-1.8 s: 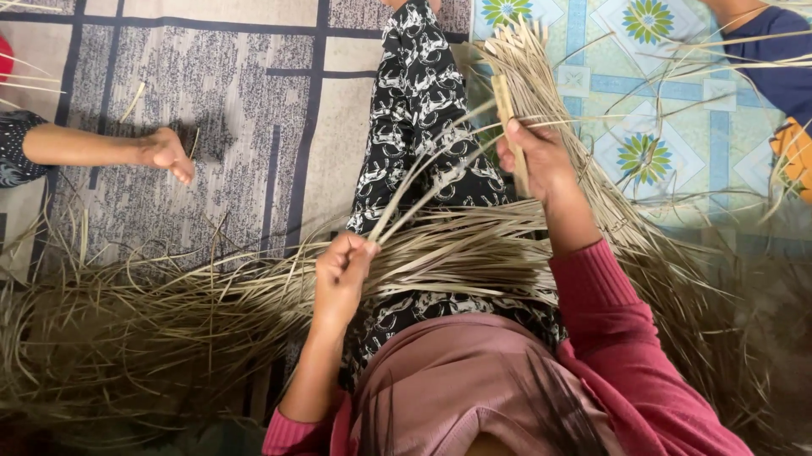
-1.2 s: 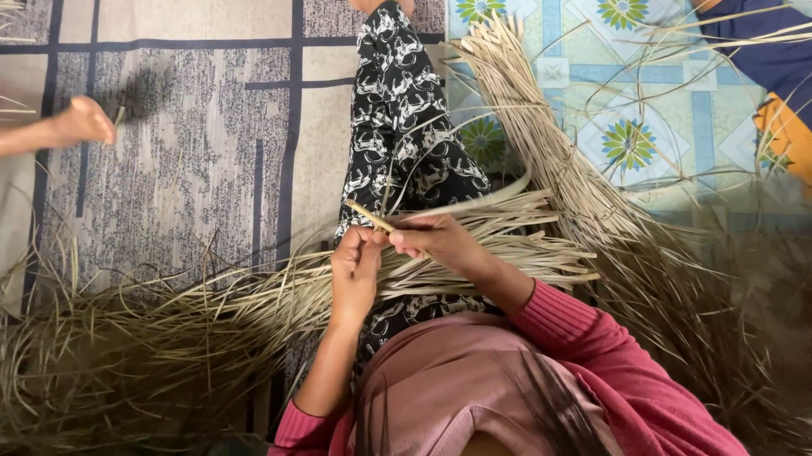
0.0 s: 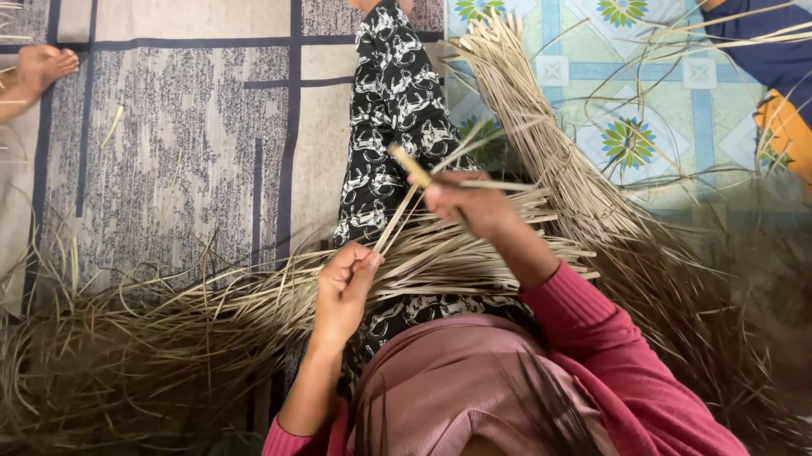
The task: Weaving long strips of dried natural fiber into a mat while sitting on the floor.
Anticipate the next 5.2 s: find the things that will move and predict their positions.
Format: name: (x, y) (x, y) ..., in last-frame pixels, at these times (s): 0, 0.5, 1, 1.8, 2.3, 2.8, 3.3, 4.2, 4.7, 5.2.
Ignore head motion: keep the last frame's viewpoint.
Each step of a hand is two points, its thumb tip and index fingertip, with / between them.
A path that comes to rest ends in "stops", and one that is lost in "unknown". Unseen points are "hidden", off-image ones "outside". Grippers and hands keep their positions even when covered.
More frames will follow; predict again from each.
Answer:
flat bamboo scraper: (425, 181) (429, 222) (392, 268) (390, 218) (409, 227) (401, 222) (394, 214) (414, 197) (530, 89) (402, 229)
few long dried fiber strips: (400, 218) (363, 194) (369, 238) (381, 232) (395, 224) (393, 232) (393, 229) (419, 232) (471, 202) (401, 243)
left hand: (373, 255)/(381, 264) (340, 220)/(354, 229) (364, 237)/(375, 248) (384, 245)/(382, 243) (398, 234)/(397, 231) (403, 246)/(397, 238) (407, 251)/(399, 235) (414, 247)/(429, 243) (427, 278)/(434, 288) (410, 254)/(410, 267)
right hand: (424, 195)/(420, 195) (424, 216)/(405, 227) (377, 261)/(364, 236) (395, 224)/(404, 220) (396, 232)/(400, 220) (389, 223)/(410, 218) (385, 222)/(412, 226) (392, 205)/(407, 202) (497, 87)/(510, 94) (390, 229)/(403, 230)

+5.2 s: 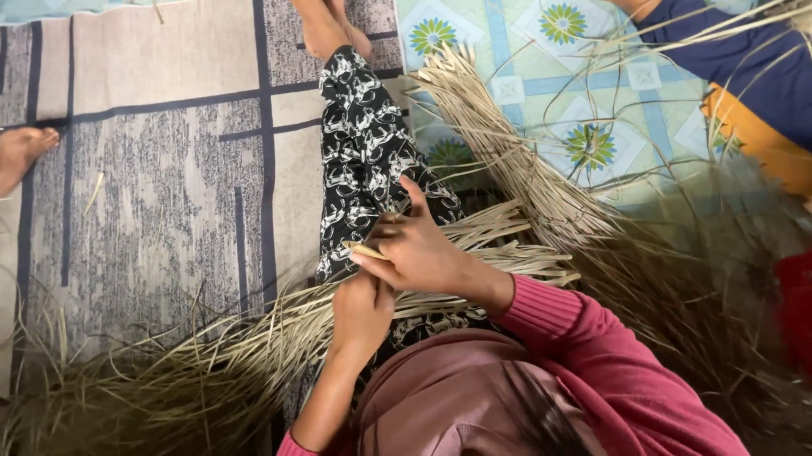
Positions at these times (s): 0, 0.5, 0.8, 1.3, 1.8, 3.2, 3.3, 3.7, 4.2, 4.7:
flat bamboo scraper: (369, 252) (377, 252) (368, 236) (426, 153) (354, 232) (378, 189) (405, 158) (424, 172) (362, 245) (397, 175)
few long dried fiber strips: (372, 266) (378, 269) (380, 264) (396, 255) (352, 258) (378, 260) (388, 241) (396, 232) (369, 265) (396, 250)
left hand: (384, 276)/(386, 288) (385, 282)/(391, 276) (382, 281)/(391, 274) (352, 329)/(358, 336) (366, 276)/(359, 256) (365, 291)/(376, 307) (363, 293)/(375, 309) (374, 275)/(387, 289) (374, 277)/(388, 282) (385, 286)/(388, 315)
right hand: (356, 253)/(371, 253) (364, 261)/(388, 265) (350, 240)/(368, 242) (413, 150)/(427, 167) (344, 242)/(371, 252) (354, 192)/(384, 205) (380, 162)/(414, 178) (402, 160)/(427, 176) (349, 248)/(373, 247) (378, 177)/(404, 184)

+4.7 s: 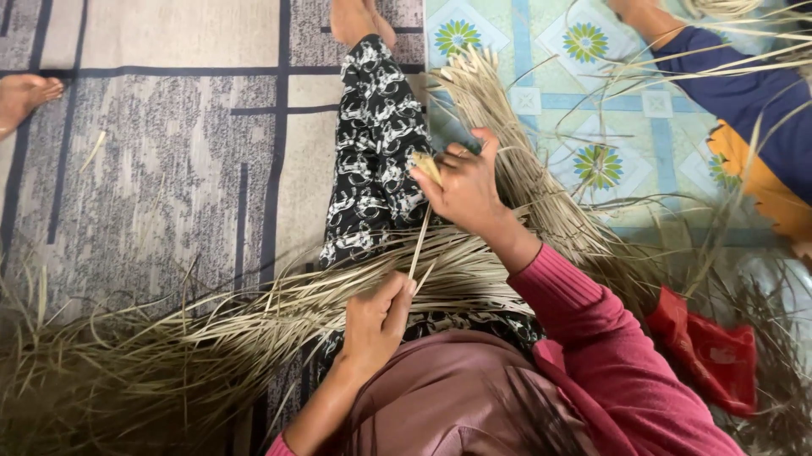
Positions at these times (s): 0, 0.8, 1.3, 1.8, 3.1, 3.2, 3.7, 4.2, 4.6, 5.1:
flat bamboo scraper: (428, 168) (379, 239) (380, 238) (381, 239) (422, 244) (422, 243) (418, 244) (464, 226) (395, 234) (421, 196)
few long dried fiber strips: (420, 244) (384, 261) (380, 258) (380, 256) (397, 250) (400, 253) (394, 255) (405, 228) (387, 257) (413, 246)
left hand: (407, 280)/(408, 309) (382, 271)/(390, 277) (383, 271)/(389, 261) (387, 273)/(381, 260) (393, 266)/(394, 277) (397, 270)/(396, 275) (400, 276)/(398, 270) (388, 258)/(391, 266) (404, 267)/(404, 260) (400, 282)/(406, 284)
right hand: (410, 168)/(431, 178) (370, 242)/(389, 250) (368, 249)/(392, 250) (366, 244)/(382, 245) (399, 243)/(405, 244) (399, 241)/(409, 245) (402, 242)/(412, 242) (459, 196)/(441, 216) (385, 240)/(394, 238) (409, 191)/(411, 188)

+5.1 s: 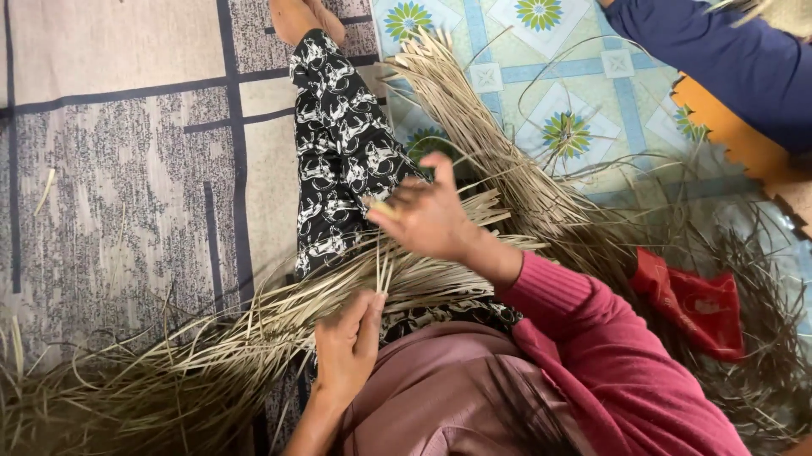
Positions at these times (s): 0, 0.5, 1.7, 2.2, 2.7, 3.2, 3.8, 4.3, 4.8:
flat bamboo scraper: (384, 210) (455, 141) (378, 217) (485, 117) (426, 267) (414, 283) (395, 191) (417, 196) (404, 229)
few long dried fiber strips: (383, 263) (395, 225) (384, 266) (429, 224) (389, 272) (377, 276) (393, 255) (377, 237) (397, 247)
left hand: (375, 302)/(381, 304) (362, 283)/(372, 291) (379, 292)/(385, 300) (381, 297)/(387, 306) (377, 283)/(386, 271) (378, 289)/(371, 289) (363, 281)/(364, 276) (268, 313)/(250, 311) (405, 259)/(415, 270)
right hand: (371, 208)/(373, 203) (441, 138)/(450, 146) (362, 220)/(360, 204) (476, 108)/(486, 135) (389, 237)/(394, 249) (375, 270)/(389, 283) (389, 190)/(400, 198) (409, 196)/(430, 216) (397, 229)/(419, 238)

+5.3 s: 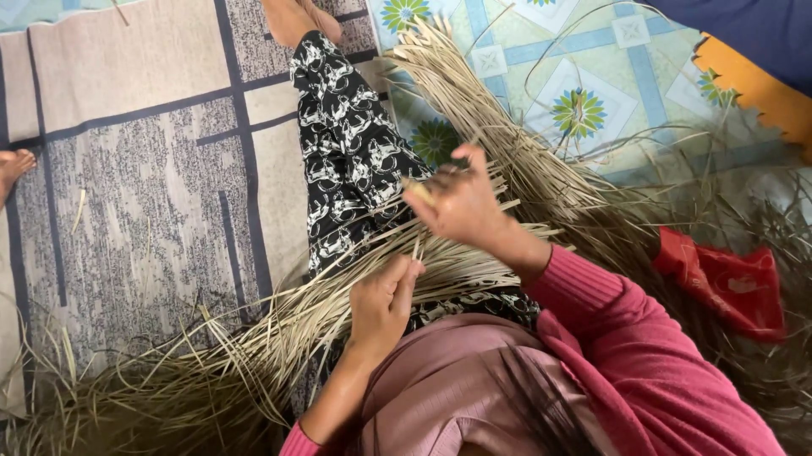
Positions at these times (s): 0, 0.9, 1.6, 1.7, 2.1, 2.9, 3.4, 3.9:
flat bamboo scraper: (420, 194) (457, 220) (352, 228) (345, 248) (357, 222) (352, 148) (404, 197) (338, 256)
few long dried fiber strips: (417, 247) (404, 240) (348, 256) (348, 268) (368, 267) (348, 227) (347, 230) (342, 272)
left hand: (408, 265)/(422, 273) (376, 270)/(387, 273) (344, 268)/(359, 274) (350, 279)/(360, 274) (365, 287)/(377, 296) (339, 273)/(356, 282) (335, 265)/(355, 271) (352, 286)/(351, 270)
right hand: (400, 192)/(421, 197) (429, 221)/(456, 225) (338, 225)/(351, 222) (332, 258)/(356, 257) (338, 228)/(358, 228) (347, 133)/(364, 137) (380, 180)/(369, 189) (327, 263)/(347, 259)

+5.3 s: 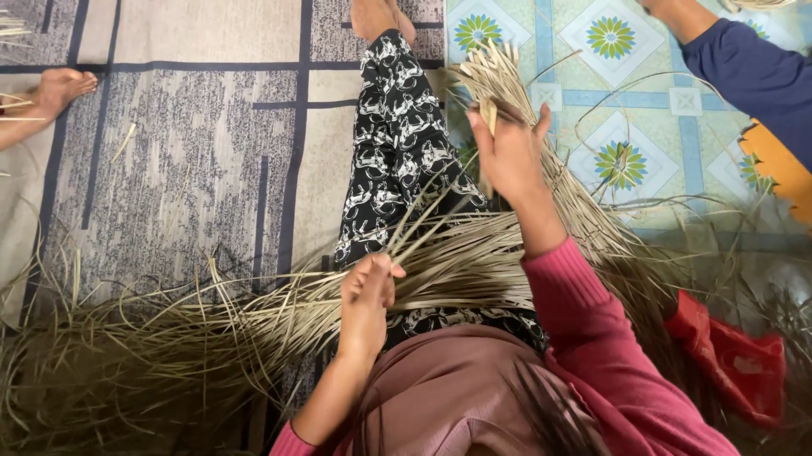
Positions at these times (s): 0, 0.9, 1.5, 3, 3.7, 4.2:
flat bamboo scraper: (487, 139) (407, 261) (409, 210) (392, 225) (382, 214) (408, 178)
few long dried fiber strips: (419, 222) (395, 273) (396, 242) (395, 251) (398, 261) (411, 255)
left hand: (383, 262)/(401, 279) (388, 265)/(394, 277) (386, 258)/(397, 273) (401, 268)/(398, 249) (396, 274)/(406, 274) (404, 298)/(412, 296)
right hand: (470, 119)/(479, 139) (385, 264)/(402, 260) (382, 206)/(400, 214) (382, 224)/(402, 230) (366, 214)/(390, 224) (394, 173)/(402, 179)

